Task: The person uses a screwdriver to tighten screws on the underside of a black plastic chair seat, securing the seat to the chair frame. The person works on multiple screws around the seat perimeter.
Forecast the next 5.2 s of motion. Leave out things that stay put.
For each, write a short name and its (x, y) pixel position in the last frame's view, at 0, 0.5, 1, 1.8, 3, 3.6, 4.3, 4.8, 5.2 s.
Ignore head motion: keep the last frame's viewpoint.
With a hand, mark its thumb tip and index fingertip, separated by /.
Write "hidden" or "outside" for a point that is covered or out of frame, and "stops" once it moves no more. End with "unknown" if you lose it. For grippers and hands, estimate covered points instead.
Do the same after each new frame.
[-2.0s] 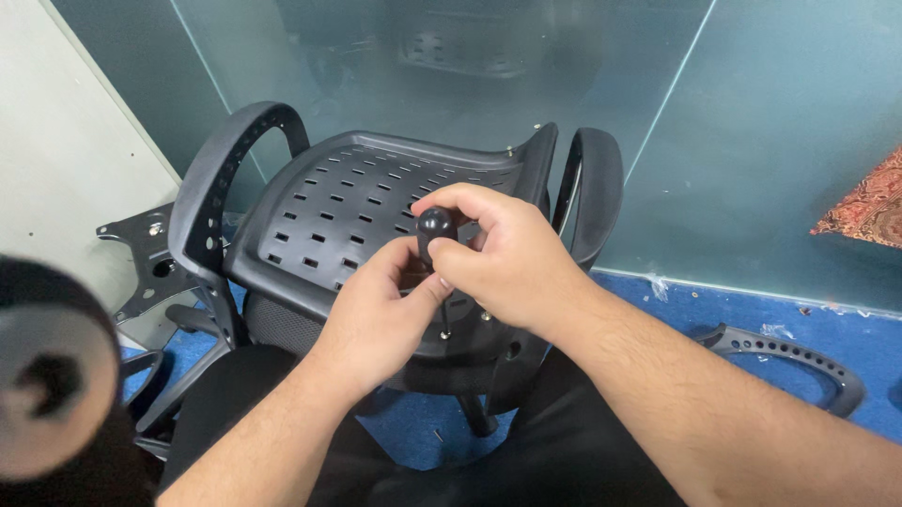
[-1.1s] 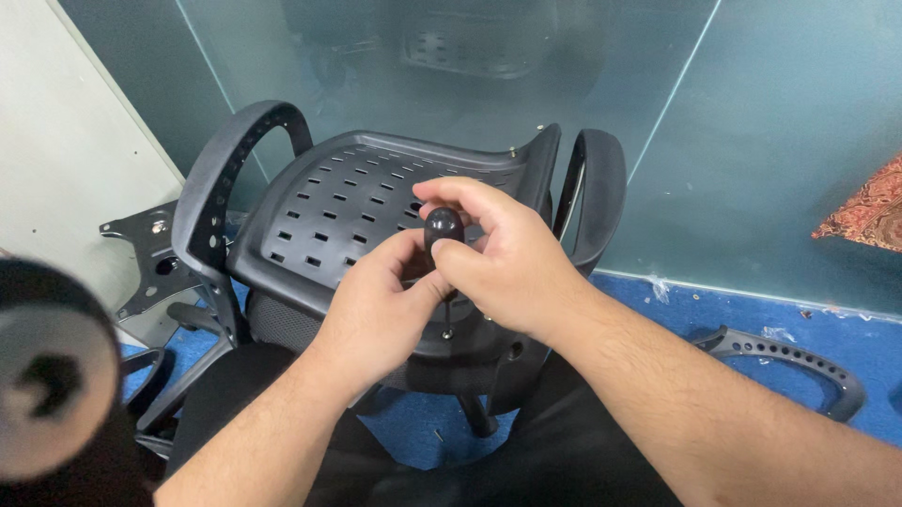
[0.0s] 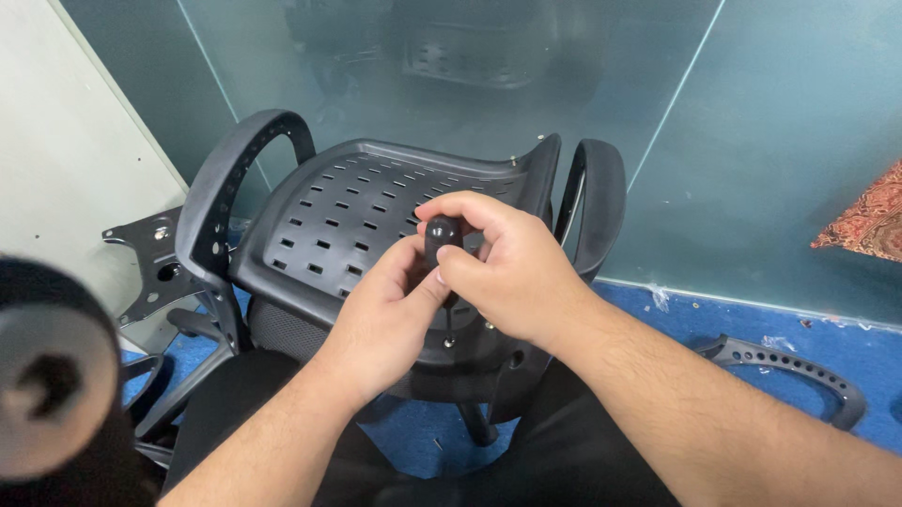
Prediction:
left hand: (451, 268)/(457, 251) (459, 271)/(461, 260) (448, 265)/(454, 253) (451, 277)/(450, 264) (452, 274)/(442, 260) (454, 268)/(454, 248) (446, 257)/(444, 232) (445, 257)/(458, 250) (453, 264)/(459, 257)
right hand: (445, 261)/(424, 222) (444, 256)/(422, 221) (442, 248)/(426, 214) (429, 255)/(429, 222) (427, 259)/(424, 201) (445, 250)/(423, 213) (432, 245)/(431, 205) (436, 244)/(423, 210) (440, 238)/(429, 200)

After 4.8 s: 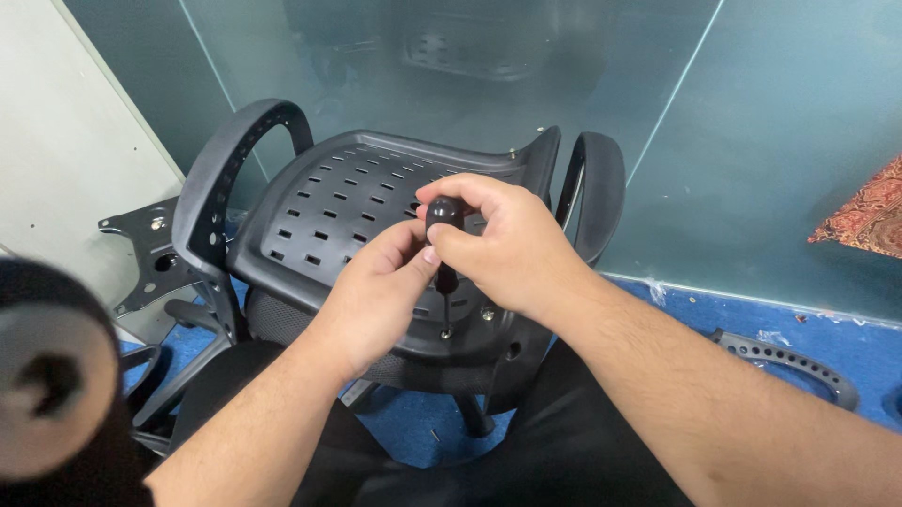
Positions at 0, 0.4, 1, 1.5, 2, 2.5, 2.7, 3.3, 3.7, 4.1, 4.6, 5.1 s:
left hand: (443, 245)/(456, 239) (451, 252)/(457, 246) (447, 263)/(450, 250) (448, 269)/(443, 251) (464, 279)/(457, 254) (458, 271)/(462, 268) (454, 280)/(447, 266) (456, 270)/(449, 262) (456, 272)/(443, 250) (461, 266)/(448, 230) (468, 272)/(464, 247) (465, 269)/(468, 255)
right hand: (434, 232)/(421, 198) (438, 226)/(427, 188) (450, 229)/(432, 202) (434, 234)/(430, 193) (433, 231)/(425, 204) (430, 235)/(427, 204) (429, 234)/(456, 211) (433, 239)/(444, 211) (436, 241)/(456, 213) (444, 239)/(437, 201) (434, 235)/(438, 210) (439, 241)/(440, 210)

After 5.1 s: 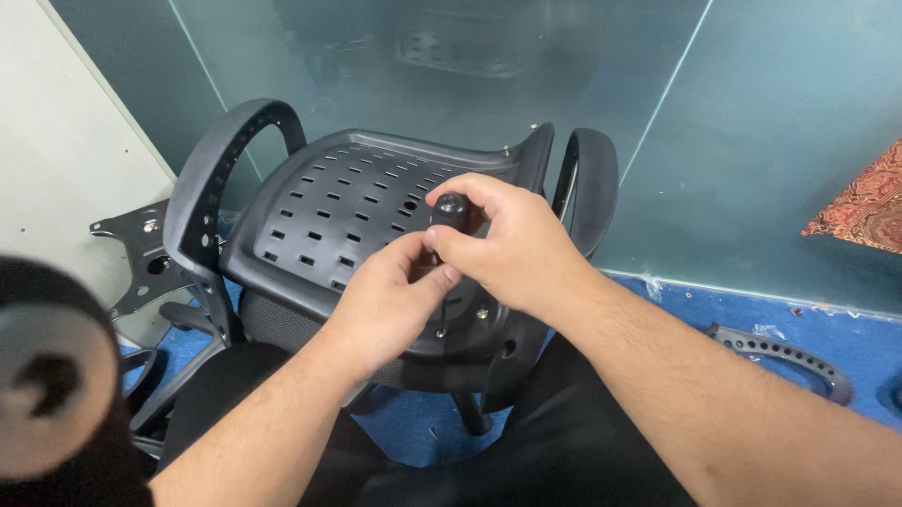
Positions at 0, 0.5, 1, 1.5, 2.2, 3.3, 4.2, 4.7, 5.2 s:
black-handled screwdriver: (447, 244) (476, 229) (505, 258) (475, 253) (492, 254) (487, 277) (466, 321) (493, 272) (525, 211)
left hand: (460, 266)/(462, 251) (476, 300)/(451, 258) (494, 344)/(465, 297) (473, 326)/(421, 248) (479, 288)/(459, 311) (448, 278)/(438, 278) (384, 286)/(382, 268) (439, 320)/(430, 322) (416, 352)/(405, 351)
right hand: (432, 237)/(433, 207) (470, 191)/(493, 179) (507, 190)/(529, 209) (479, 185)/(475, 209) (498, 178)/(489, 208) (480, 190)/(461, 222) (437, 245)/(431, 263) (509, 175)/(492, 202) (563, 140)/(563, 153)

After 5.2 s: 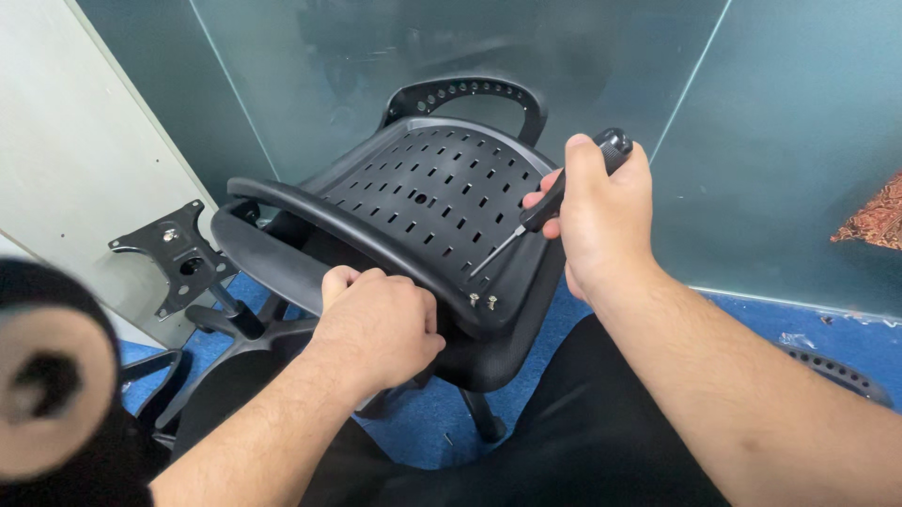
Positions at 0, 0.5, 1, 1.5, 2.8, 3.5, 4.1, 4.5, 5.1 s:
black-handled screwdriver: (543, 211) (532, 235) (529, 236) (522, 237) (487, 247) (473, 242) (479, 244) (473, 242) (470, 243)
left hand: (431, 350)/(421, 349) (472, 316)/(465, 296) (459, 353)/(454, 305) (450, 343)/(405, 360) (499, 280)/(479, 250) (482, 270)/(471, 265) (491, 265)/(481, 240) (489, 264)/(474, 245) (473, 252)/(469, 244)
right hand: (581, 140)/(581, 154) (533, 196)/(545, 189) (523, 201)/(534, 196) (515, 205)/(525, 195) (469, 226)/(494, 197) (487, 221)/(466, 176) (476, 214)/(463, 192) (475, 217)/(455, 182) (465, 217)/(454, 194)

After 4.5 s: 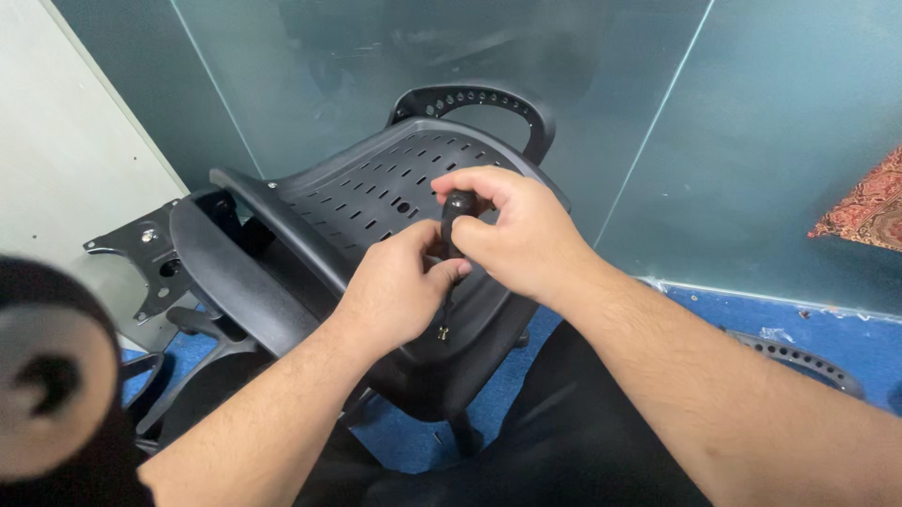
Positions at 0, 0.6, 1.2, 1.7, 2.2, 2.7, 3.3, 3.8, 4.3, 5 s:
left hand: (469, 267)/(455, 249) (453, 256)/(450, 247) (457, 266)/(435, 238) (462, 263)/(443, 247) (464, 269)/(451, 237) (459, 273)/(453, 243) (463, 271)/(447, 248) (468, 275)/(443, 258) (466, 275)/(445, 256) (457, 265)/(446, 245)
right hand: (453, 221)/(433, 186) (444, 221)/(434, 198) (434, 229)/(437, 199) (449, 226)/(447, 195) (445, 227)/(443, 199) (443, 228)/(455, 204) (439, 245)/(460, 219) (445, 240)/(461, 218) (441, 238)/(458, 217) (430, 245)/(441, 224)

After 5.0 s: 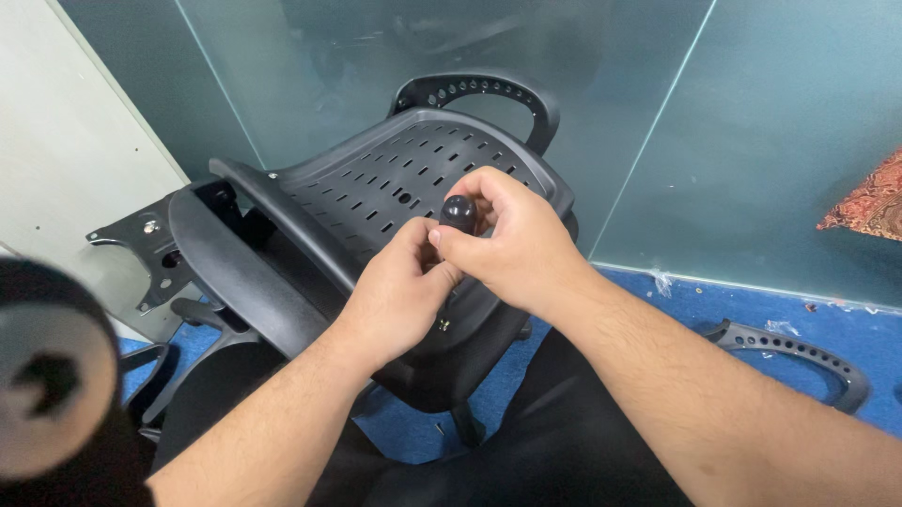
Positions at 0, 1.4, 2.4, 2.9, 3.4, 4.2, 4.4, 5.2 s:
right hand: (438, 237)/(449, 216) (449, 242)/(435, 203) (445, 242)/(450, 203) (448, 235)/(463, 206) (463, 235)/(451, 195) (441, 244)/(444, 216) (456, 238)/(440, 204) (442, 231)/(442, 200)

